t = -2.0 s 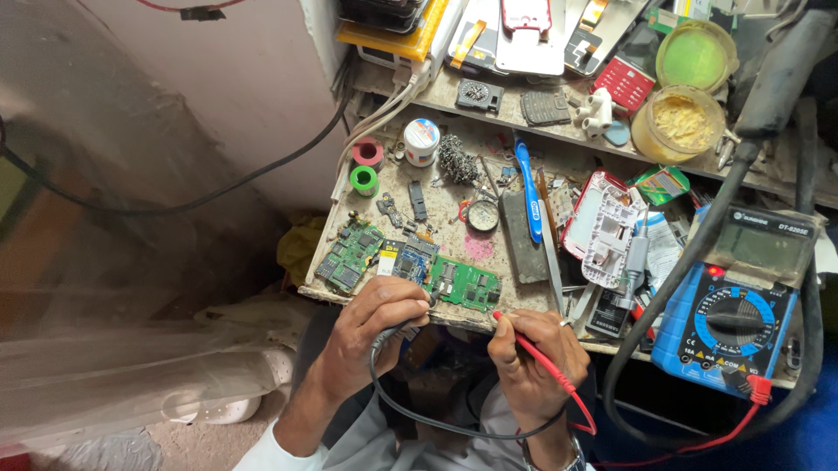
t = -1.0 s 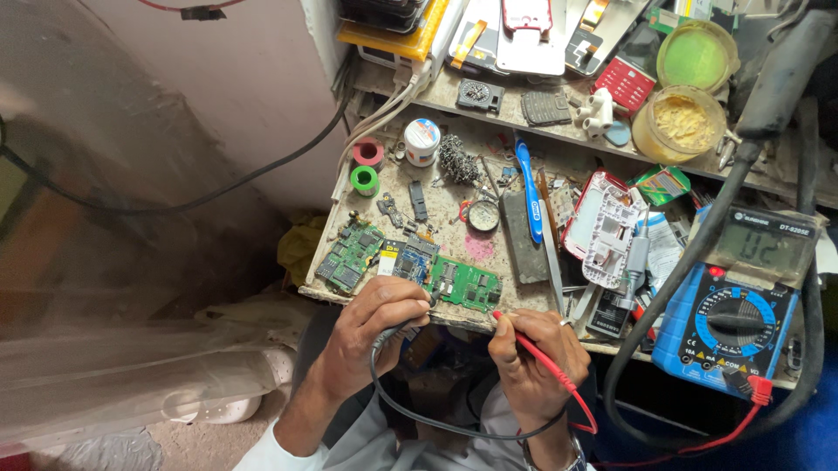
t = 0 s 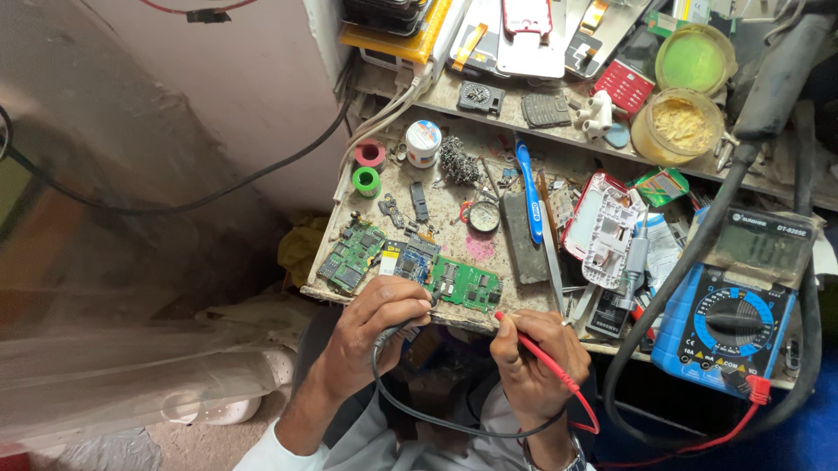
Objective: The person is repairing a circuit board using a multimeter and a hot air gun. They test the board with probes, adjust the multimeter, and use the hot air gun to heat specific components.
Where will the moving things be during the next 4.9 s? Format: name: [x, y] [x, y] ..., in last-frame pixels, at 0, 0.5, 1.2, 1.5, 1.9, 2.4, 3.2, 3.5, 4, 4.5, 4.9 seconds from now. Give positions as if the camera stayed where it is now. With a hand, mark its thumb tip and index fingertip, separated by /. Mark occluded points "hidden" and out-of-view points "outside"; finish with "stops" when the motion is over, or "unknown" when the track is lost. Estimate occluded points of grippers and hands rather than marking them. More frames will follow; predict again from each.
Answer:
red multimeter probe: [537, 352] [537, 353] [537, 352] [538, 353] [536, 351] [536, 353] [518, 412] [534, 428] [555, 448] [553, 448] [559, 424]
black multimeter probe: [401, 324] [401, 324] [401, 323] [399, 323] [399, 323] [399, 324] [478, 379] [506, 413] [529, 433] [527, 433] [529, 411]
bright green circuit board: [467, 284] [467, 284] [467, 284] [467, 284] [467, 284] [467, 284] [467, 284] [467, 284] [470, 285] [485, 289] [477, 288]
left hand: [424, 319]/[424, 305] [422, 318]/[424, 305] [422, 316]/[423, 304] [422, 316]/[422, 304] [422, 315]/[422, 303] [424, 315]/[422, 305] [459, 394]/[472, 369] [473, 422]/[484, 391] [438, 297]/[461, 235] [445, 293]/[487, 239] [430, 292]/[434, 228]
right hand: [502, 315]/[515, 320] [502, 317]/[515, 322] [501, 317]/[514, 323] [503, 317]/[517, 324] [502, 316]/[516, 319] [502, 316]/[516, 321] [485, 398]/[493, 360] [506, 415]/[502, 398] [535, 429]/[523, 420] [532, 428]/[522, 419] [535, 406]/[525, 402]

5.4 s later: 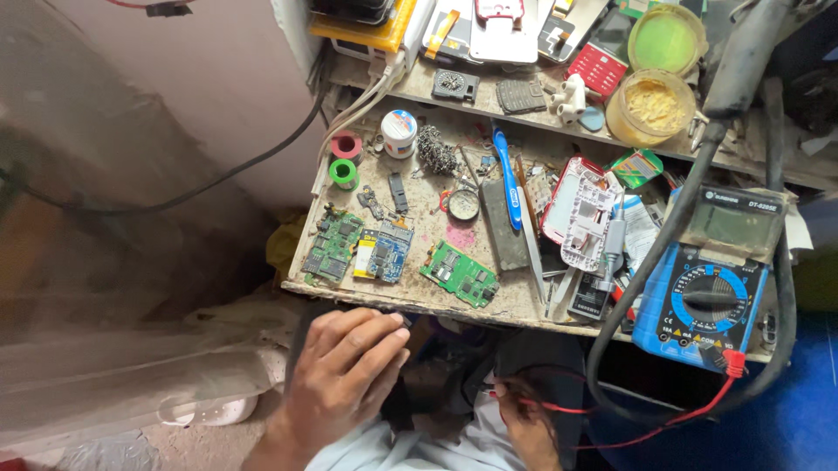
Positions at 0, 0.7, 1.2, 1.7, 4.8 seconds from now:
blue digital multimeter: [712, 279] [712, 279] [712, 279] [712, 279] [377, 401]
left hand: [407, 348]/[405, 324] [473, 308]/[468, 206] [403, 365]/[403, 328] [435, 431]/[440, 413] [400, 370]/[404, 352]
right hand: [495, 381]/[495, 376] [492, 376]/[492, 371] [491, 369]/[489, 362] [481, 377]/[484, 381] [365, 407]/[365, 379]

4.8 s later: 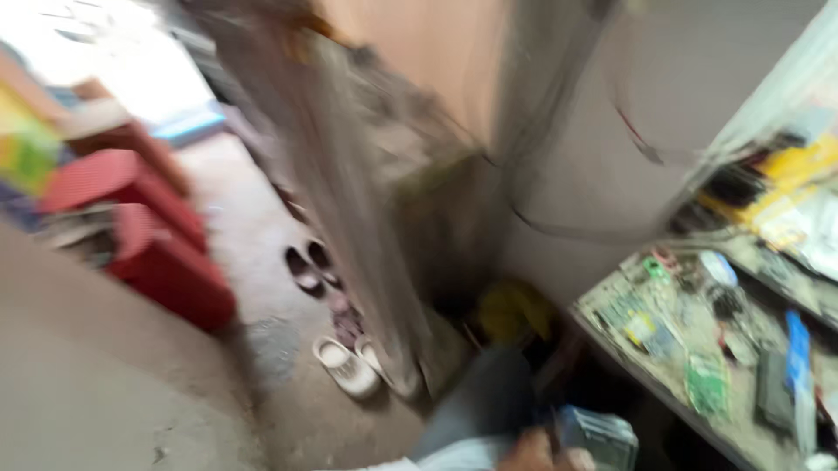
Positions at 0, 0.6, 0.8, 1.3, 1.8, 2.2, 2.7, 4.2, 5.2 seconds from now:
blue digital multimeter: [597, 442] outside outside outside [500, 443] [513, 447] [514, 442] [647, 390] [647, 390]
metal tweezers: [812, 446] [812, 446] [812, 446] [812, 446] [812, 446] [812, 446] [812, 446] [644, 441] [669, 382]
left hand: [588, 453]/[585, 448] [563, 459]/[566, 452] [560, 458]/[563, 447] [557, 451]/[558, 438] [505, 407]/[507, 428] [512, 428]/[505, 398] [498, 413]/[490, 376] [659, 456]/[672, 454] [681, 404]/[687, 387]
right hand: [564, 448]/[580, 426] outside outside outside outside outside outside outside outside

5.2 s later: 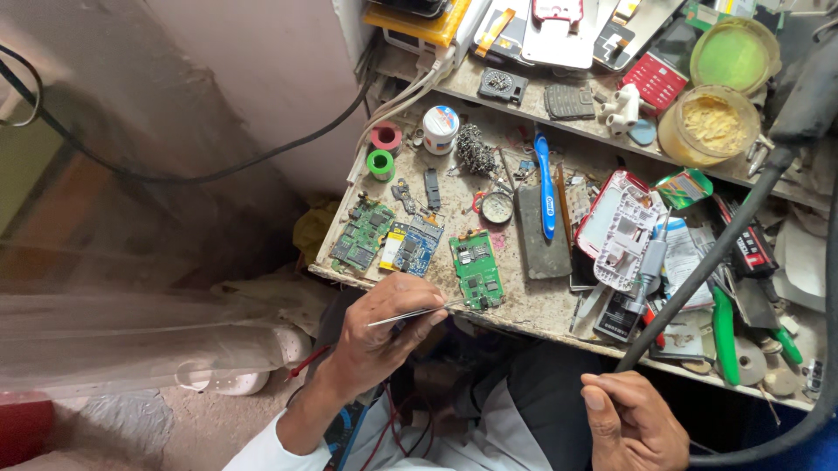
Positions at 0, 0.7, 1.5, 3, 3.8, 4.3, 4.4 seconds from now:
metal tweezers: [411, 314] [337, 331] [363, 326] [348, 323] stops
left hand: [444, 314]/[436, 300] [375, 329]/[361, 312] [395, 326]/[383, 310] [378, 323]/[368, 306] [362, 310]/[346, 294] stops
right hand: [590, 385]/[594, 378] [626, 389]/[625, 381] [609, 392]/[610, 393] [613, 394]/[611, 392] outside outside outside

